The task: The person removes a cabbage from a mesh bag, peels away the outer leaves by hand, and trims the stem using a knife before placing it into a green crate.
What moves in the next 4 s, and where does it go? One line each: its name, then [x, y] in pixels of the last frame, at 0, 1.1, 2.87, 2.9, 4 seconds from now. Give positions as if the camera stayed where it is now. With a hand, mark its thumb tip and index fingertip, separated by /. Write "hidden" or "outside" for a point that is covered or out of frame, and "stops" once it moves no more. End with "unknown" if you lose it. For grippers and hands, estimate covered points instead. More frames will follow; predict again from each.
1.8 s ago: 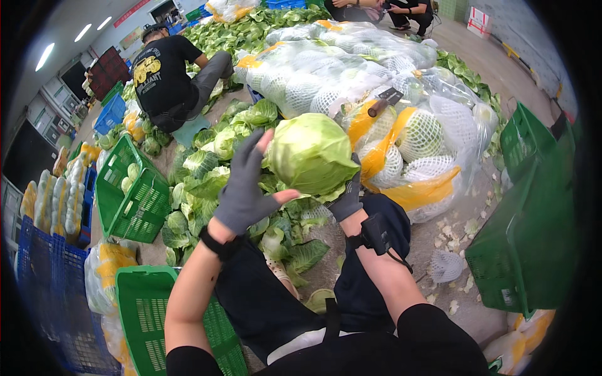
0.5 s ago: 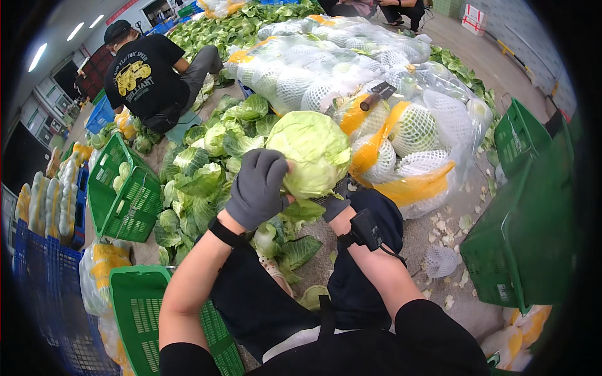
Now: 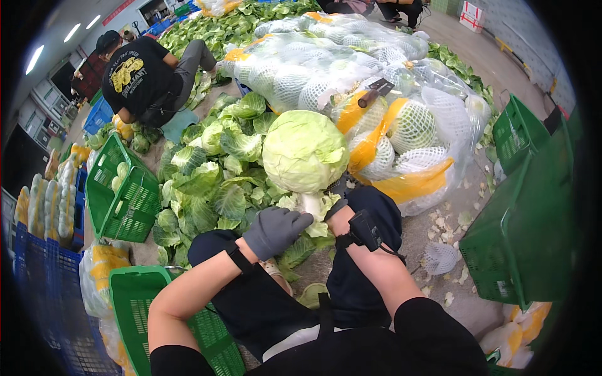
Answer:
pale green cabbage: hidden [324, 119] [286, 155] [284, 153] [307, 140]
green cabbage leaf: [312, 211] [233, 168] hidden hidden hidden
left hand: [296, 232]/[305, 220] [229, 177]/[206, 132] [272, 188]/[248, 118] [270, 185]/[248, 117] [304, 182]/[285, 138]

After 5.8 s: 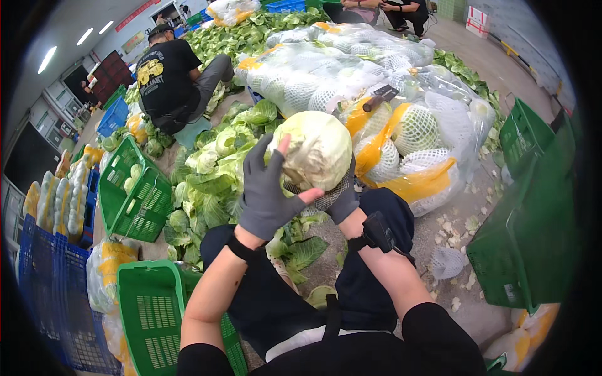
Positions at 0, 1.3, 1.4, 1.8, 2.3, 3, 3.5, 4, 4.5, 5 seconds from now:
pale green cabbage: [312, 150] [317, 152] [319, 150] [323, 149] [317, 162] [319, 159] [320, 160] [305, 169] [302, 171] [310, 160]
left hand: [308, 176]/[282, 134] [242, 126]/[239, 123] [227, 117]/[222, 115] [312, 198]/[272, 152] [303, 205]/[286, 173] [288, 196]/[279, 191] [295, 177]/[288, 137] [306, 207]/[290, 154] [305, 186]/[294, 174] [270, 165]/[256, 137]
right hand: [347, 147]/[313, 135] [354, 153]/[321, 142] [354, 154]/[320, 141] [376, 148]/[338, 131] [333, 162]/[305, 148] [337, 167]/[315, 151] [341, 151]/[309, 136] [337, 154]/[304, 142] [316, 161]/[296, 145] [336, 159]/[312, 146]

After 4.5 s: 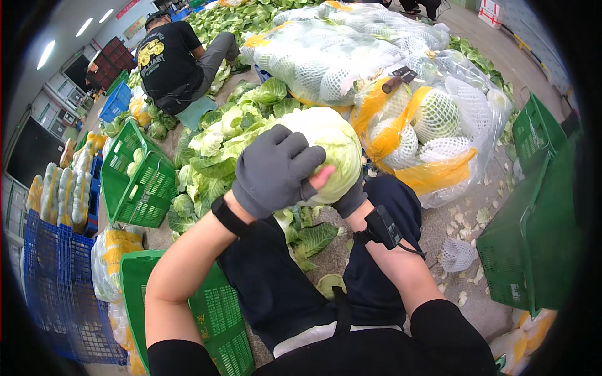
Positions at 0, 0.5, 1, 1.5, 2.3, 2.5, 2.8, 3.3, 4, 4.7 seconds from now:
pale green cabbage: [318, 155] [324, 143] [334, 138] [321, 141] [314, 142] [310, 150] [289, 176] [303, 205] [349, 221] [371, 233]
pale cabbage leaf: hidden hidden hidden hidden [350, 170] [338, 190] [191, 130] hidden hidden hidden
left hand: [323, 174]/[311, 161] [284, 150]/[267, 117] [303, 176]/[294, 156] [303, 161]/[286, 123] [316, 172]/[322, 141] [324, 203]/[328, 187] [201, 125]/[167, 109] [295, 276]/[241, 179] [324, 279]/[310, 189] [371, 257]/[364, 198]
right hand: [334, 145]/[311, 126] [354, 143]/[328, 127] [380, 143]/[348, 121] [371, 136]/[336, 119] [355, 142]/[331, 125] [343, 145]/[323, 131] [323, 160]/[310, 147] [360, 158]/[339, 127] [372, 257]/[387, 181] [413, 224]/[404, 218]

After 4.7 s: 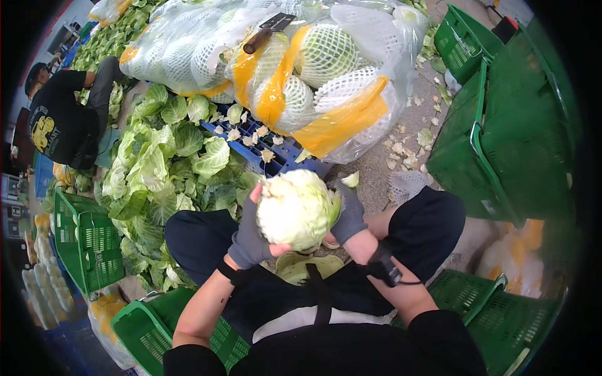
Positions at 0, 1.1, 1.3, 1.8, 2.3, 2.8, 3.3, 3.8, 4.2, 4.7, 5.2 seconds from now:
pale green cabbage: [295, 210] [261, 255] [254, 256] [242, 236] [146, 349] [173, 347] hidden hidden hidden hidden hidden
cabbage with green outer leaves: [326, 55] [326, 55] [326, 55] [326, 55] [326, 55] [326, 55] [326, 55] [327, 57] [332, 58] [372, 49] [396, 132]
white foam net sleeve: [326, 55] [326, 55] [326, 55] [326, 55] [326, 55] [326, 55] [326, 55] [324, 59] [326, 62] [311, 4] [370, 44]
left hand: [290, 249]/[263, 182] [222, 252]/[220, 239] [201, 247]/[205, 244] [213, 285]/[184, 247] [146, 366]/[143, 345] [122, 346]/[131, 345] [277, 123]/[275, 105] [308, 53]/[287, 64] [340, 74]/[303, 50] outside [354, 36]/[342, 17]
right hand: [340, 182]/[328, 178] [269, 222]/[254, 222] [261, 224]/[245, 227] [240, 239]/[225, 224] [263, 199]/[242, 166] [284, 177]/[285, 164] [351, 96]/[347, 77] [354, 53]/[352, 60] [360, 49]/[343, 54] [397, 60]/[368, 44] [414, 139]/[390, 117]

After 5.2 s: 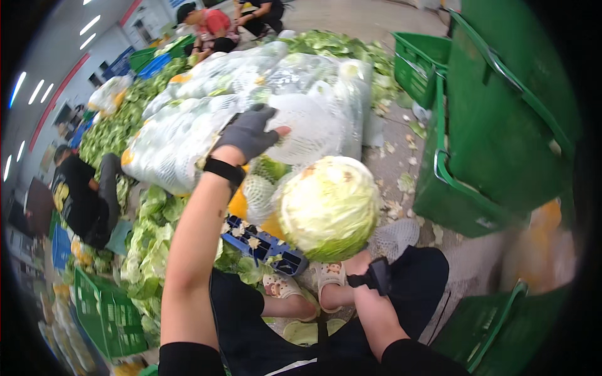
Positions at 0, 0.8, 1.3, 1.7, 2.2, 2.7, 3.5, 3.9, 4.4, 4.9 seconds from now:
cabbage with green outer leaves: [328, 209] [227, 258] [270, 258] [277, 263] [279, 265] [272, 262] [271, 263] [276, 264] [270, 260] [266, 259]
white foam net sleeve: [305, 127] [287, 146] stops
torn green cabbage leaf: hidden hidden hidden [279, 254] [196, 238] hidden hidden hidden hidden hidden
left hand: [283, 129]/[272, 112] [196, 251]/[204, 234] [248, 237]/[267, 248] [278, 270]/[269, 244] [201, 237]/[205, 237] [271, 269]/[259, 241] [272, 269]/[258, 248] [277, 256]/[267, 240] [302, 284]/[301, 273] [212, 260]/[191, 232]
right hand: [360, 204]/[333, 191] [272, 231]/[252, 225] [294, 240]/[290, 243] [296, 250]/[306, 239] [300, 254]/[305, 242] [301, 247]/[302, 245] [300, 249]/[285, 251] [310, 251]/[286, 252] [310, 250]/[286, 249] [292, 247]/[275, 245]

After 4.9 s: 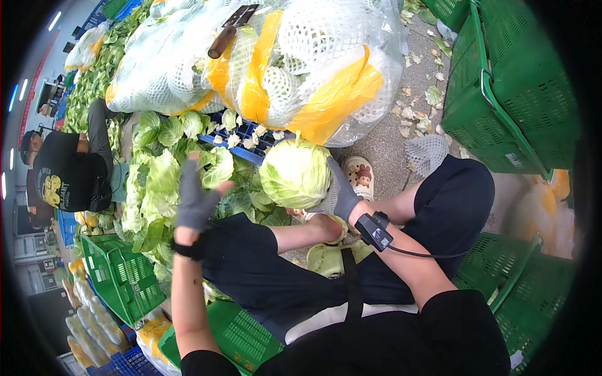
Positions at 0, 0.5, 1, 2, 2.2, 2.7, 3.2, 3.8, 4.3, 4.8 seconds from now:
cabbage with green outer leaves: [295, 173] [293, 169] [295, 168] [297, 171] [295, 167] [297, 170] [284, 162] [292, 165] [280, 163] [257, 166]
large pale cabbage leaf: hidden hidden hidden hidden hidden hidden hidden [304, 204] [321, 192] [62, 98]
left hand: [224, 183]/[194, 152] [281, 199]/[280, 180] [308, 203]/[297, 178] [288, 159]/[281, 145] [276, 151]/[271, 139] [288, 159]/[281, 142] [262, 136]/[262, 132] [268, 141]/[265, 134] [283, 168]/[255, 129] [263, 160]/[230, 131]
right hand: [322, 156]/[300, 155] [328, 154]/[305, 156] [303, 177]/[320, 160] [312, 163]/[321, 146] [329, 161]/[338, 145] [306, 178]/[320, 139] [311, 158]/[319, 147] [312, 179]/[317, 156] [320, 176]/[316, 165] [183, 138]/[172, 120]

